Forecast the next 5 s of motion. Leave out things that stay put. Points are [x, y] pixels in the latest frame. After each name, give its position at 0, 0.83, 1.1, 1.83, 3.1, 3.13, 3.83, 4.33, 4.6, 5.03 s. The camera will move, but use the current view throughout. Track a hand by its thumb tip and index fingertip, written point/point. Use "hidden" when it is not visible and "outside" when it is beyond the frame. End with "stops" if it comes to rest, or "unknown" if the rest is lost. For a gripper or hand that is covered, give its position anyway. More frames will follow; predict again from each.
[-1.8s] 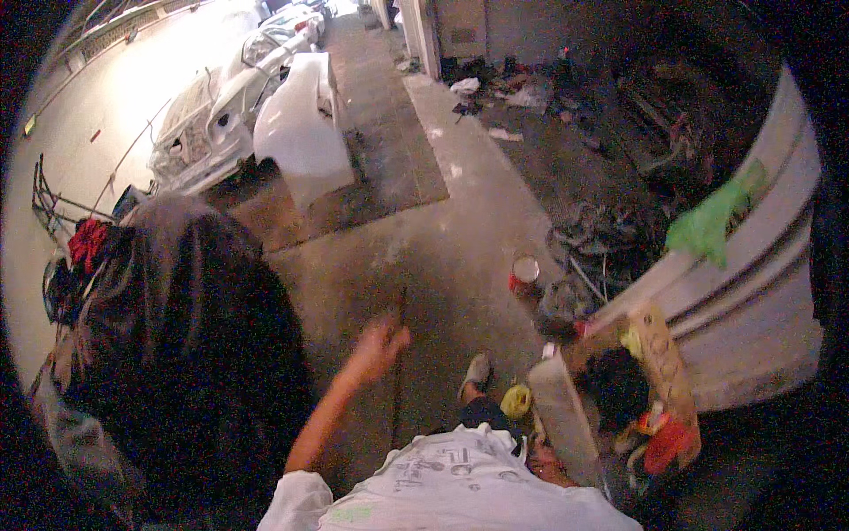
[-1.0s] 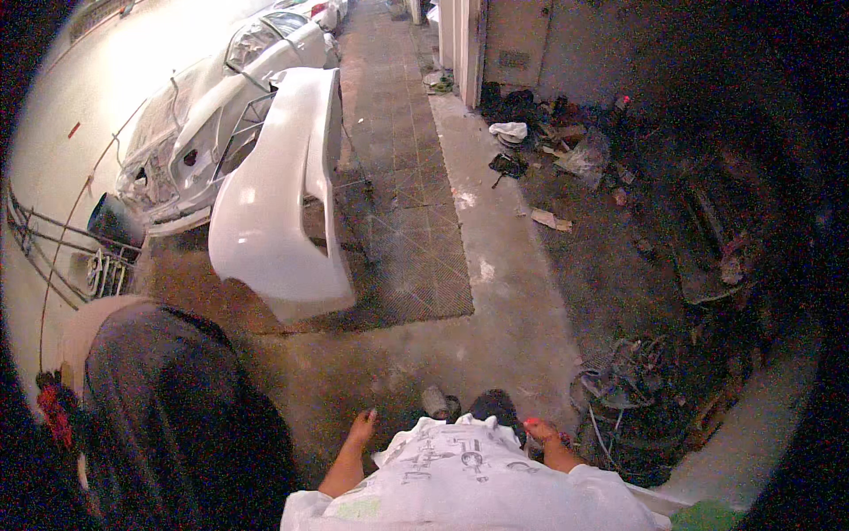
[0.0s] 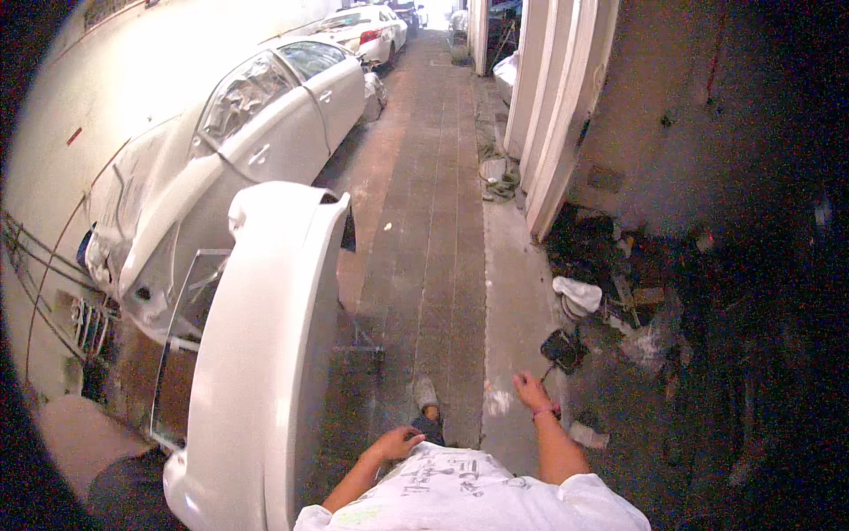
left hand: [422, 437]/[417, 435] [379, 264]/[371, 279] [377, 234]/[373, 248] [376, 135]/[373, 142] [391, 84]/[389, 88] [391, 84]/[389, 88] [386, 67]/[383, 71] [389, 63]/[387, 67] [385, 64]/[383, 68] [378, 54]/[377, 56]
right hand: [513, 378]/[520, 377] [485, 235]/[494, 242] [459, 145]/[462, 151] [459, 155]/[464, 162] [437, 82]/[442, 87] [435, 78]/[439, 83] [428, 72]/[431, 76] [417, 54]/[420, 60] [411, 44]/[412, 48] [414, 56]/[415, 59]

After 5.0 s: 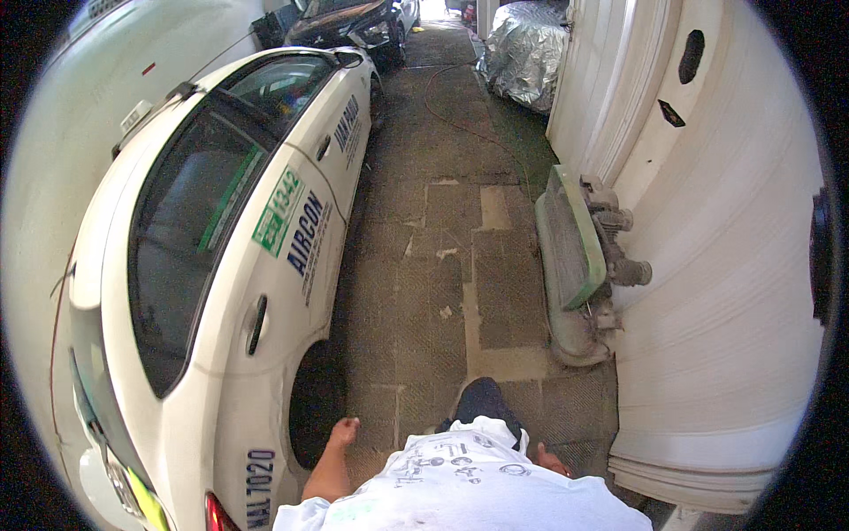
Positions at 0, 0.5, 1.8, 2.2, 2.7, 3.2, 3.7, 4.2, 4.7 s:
left hand: [359, 419]/[354, 422] [382, 307]/[373, 315] [395, 113]/[392, 118] [393, 84]/[389, 90] [405, 57]/[403, 62] [405, 51]/[401, 56] [405, 30]/[403, 33] [414, 29]/[412, 32] [415, 18]/[413, 21]
right hand: [539, 440]/[538, 457] [485, 236]/[490, 250] [457, 64]/[462, 70] [458, 74]/[464, 81] [462, 64]/[466, 71] [443, 23]/[446, 27] [454, 40]/[457, 44] [443, 9]/[445, 12] [449, 18]/[452, 22]

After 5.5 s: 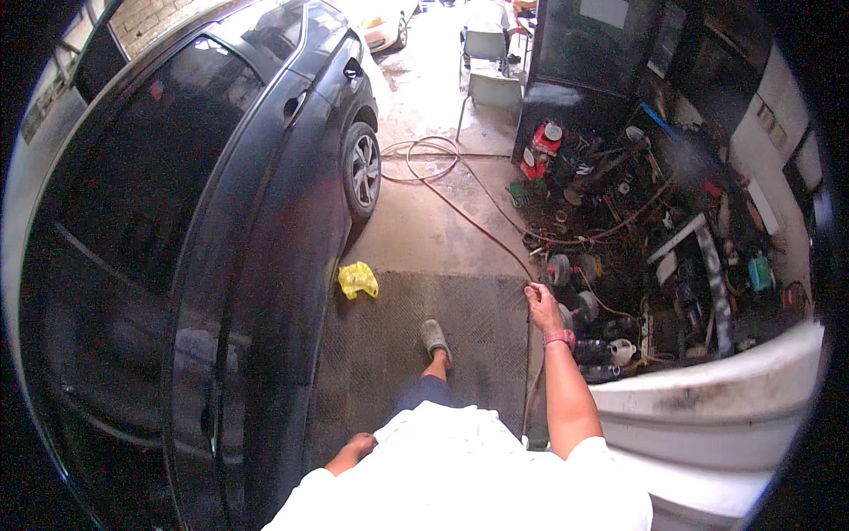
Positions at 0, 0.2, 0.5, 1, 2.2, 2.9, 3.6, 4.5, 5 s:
black car rear door: [255, 179] [255, 179] [255, 179] [232, 143] [281, 174] [307, 83] [307, 4] [341, 1] outside
left hand: [379, 434]/[377, 437] [376, 381]/[374, 393] [373, 260]/[371, 267] [300, 103]/[289, 102] [336, 111]/[323, 128] [406, 25]/[380, 48] outside outside outside
right hand: [525, 292]/[531, 290] [512, 301]/[514, 310] [536, 341]/[538, 361] [519, 180]/[523, 196] [489, 102]/[493, 110] [495, 87]/[502, 94] [492, 64]/[499, 70] [476, 59]/[484, 64] [462, 61]/[469, 65]

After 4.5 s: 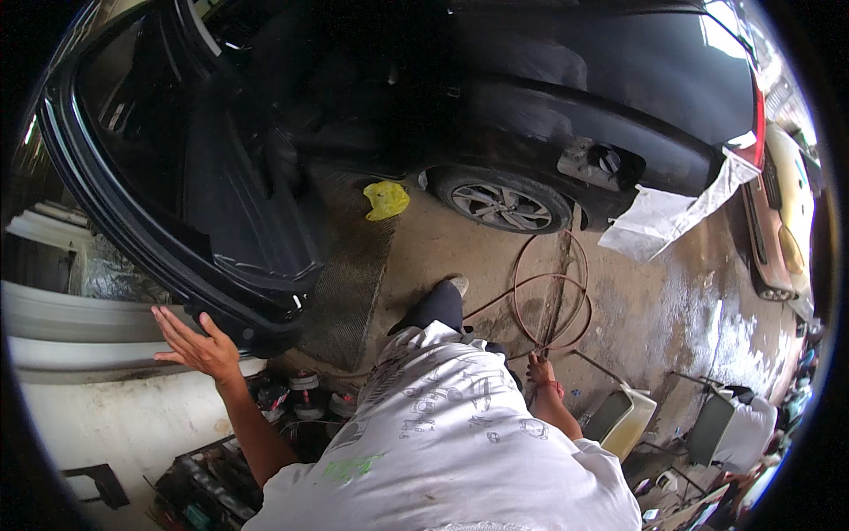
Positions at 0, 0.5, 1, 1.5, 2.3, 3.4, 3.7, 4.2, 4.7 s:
black car rear door: [192, 199] [204, 194] [243, 177] [243, 177] [243, 177] [243, 177] hidden hidden hidden
black fuel filler flap: hidden hidden hidden [381, 77] [368, 102] [660, 341] [702, 322] [720, 277] [741, 277]
white masking tape strip: hidden hidden hidden hidden hidden [651, 370] [699, 349] [721, 300] [743, 294]
white masking tape strip: hidden hidden hidden hidden hidden [649, 377] [700, 357] [722, 307] [743, 299]
white masking tape strip: hidden hidden hidden hidden hidden [654, 361] [699, 342] [721, 293] [742, 289]
left hand: [198, 312]/[161, 304] [236, 257]/[187, 275] [383, 162]/[372, 164] [382, 85]/[382, 87] [365, 116]/[359, 117] [639, 322]/[644, 310] [674, 308]/[678, 275] [723, 252]/[719, 262] [748, 261]/[743, 259]
right hand: [530, 351]/[530, 359] [549, 331]/[549, 341] [531, 339]/[534, 345] [562, 332]/[565, 346] [536, 370]/[538, 377] [656, 379]/[650, 349] [700, 354]/[688, 338] [732, 306]/[713, 291] [731, 318]/[721, 311]

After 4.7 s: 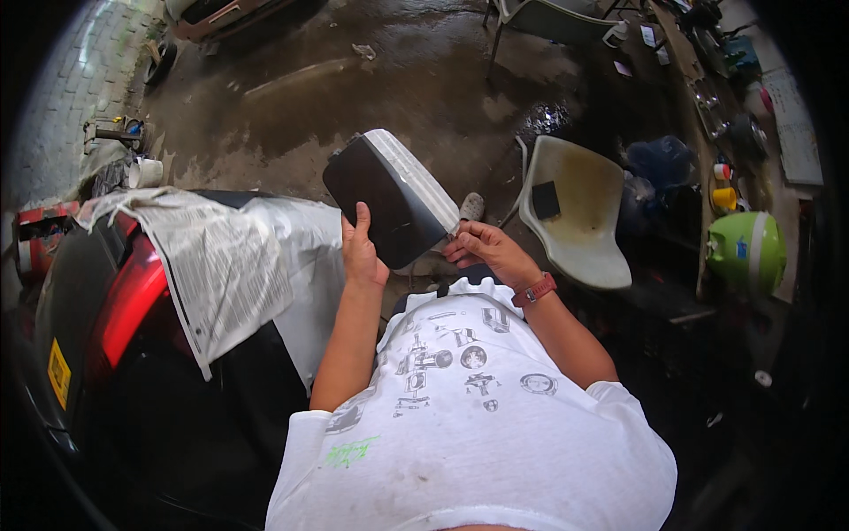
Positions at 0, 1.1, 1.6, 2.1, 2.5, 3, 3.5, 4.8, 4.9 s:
black fuel filler flap: [390, 198] [402, 29] [397, 28] [400, 66] [366, 95] [383, 71] [390, 85] [398, 92] [397, 91]
white masking tape strip: [417, 182] [438, 31] [435, 27] [492, 23] [604, 5] [508, 39] [483, 2] [478, 14] [475, 15]
white masking tape strip: [424, 178] [444, 21] [441, 22] [441, 72] [404, 103] [426, 75] [437, 98] [448, 89] [448, 89]
white masking tape strip: [409, 186] [428, 24] [426, 24] [429, 71] [392, 100] [402, 73] [415, 93] [421, 101] [421, 100]
left hand: [362, 202]/[360, 185] [399, 46]/[380, 24] [390, 45]/[377, 26] [384, 82]/[379, 59] [352, 107]/[349, 86] [361, 88]/[362, 65] [365, 98]/[372, 69] [369, 99]/[382, 78] [369, 100]/[381, 79]
right hand: [462, 233]/[451, 239] [457, 89]/[455, 105] [460, 80]/[461, 89] [541, 11]/[537, 17] [609, 15]/[607, 22] [490, 40]/[502, 46] [466, 12]/[482, 14] [469, 34]/[475, 19] [470, 36]/[475, 19]

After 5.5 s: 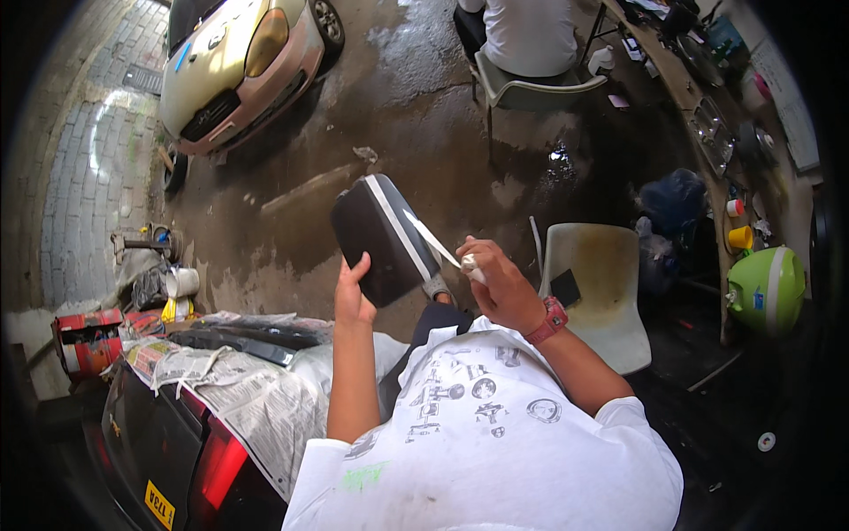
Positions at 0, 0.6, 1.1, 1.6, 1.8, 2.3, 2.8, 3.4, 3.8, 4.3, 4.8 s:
black fuel filler flap: [383, 240] [346, 249] [368, 236] [378, 236] [374, 235] [372, 231] [371, 231] [358, 232] [364, 267] [389, 288] [402, 300]
white masking tape strip: [471, 264] [521, 235] [440, 252] [441, 252] [441, 250] [445, 250] [448, 247] [462, 232] [479, 195] [454, 207] [453, 233]
white masking tape strip: [432, 239] [524, 301] [463, 300] [459, 301] [458, 299] [460, 301] [459, 300] [459, 294] [485, 267] [489, 276] [505, 287]
white masking tape strip: [399, 228] [353, 229] [377, 213] [385, 214] [381, 213] [381, 211] [381, 209] [365, 212] [400, 261] [431, 291] [443, 307]
left hand: [368, 254]/[362, 233] [334, 263]/[334, 248] [353, 251]/[346, 233] [361, 251]/[358, 233] [360, 252]/[353, 234] [362, 252]/[347, 231] [360, 251]/[346, 229] [344, 255]/[339, 235] [355, 302]/[342, 274] [371, 319]/[367, 288] [376, 329]/[375, 295]
right hand: [481, 279]/[468, 264] [517, 255]/[516, 240] [432, 257]/[431, 264] [434, 252]/[437, 260] [436, 248]/[438, 258] [438, 255]/[440, 261] [440, 252]/[442, 257] [441, 247]/[449, 241] [460, 225]/[468, 208] [444, 248]/[446, 223] [460, 264]/[451, 245]

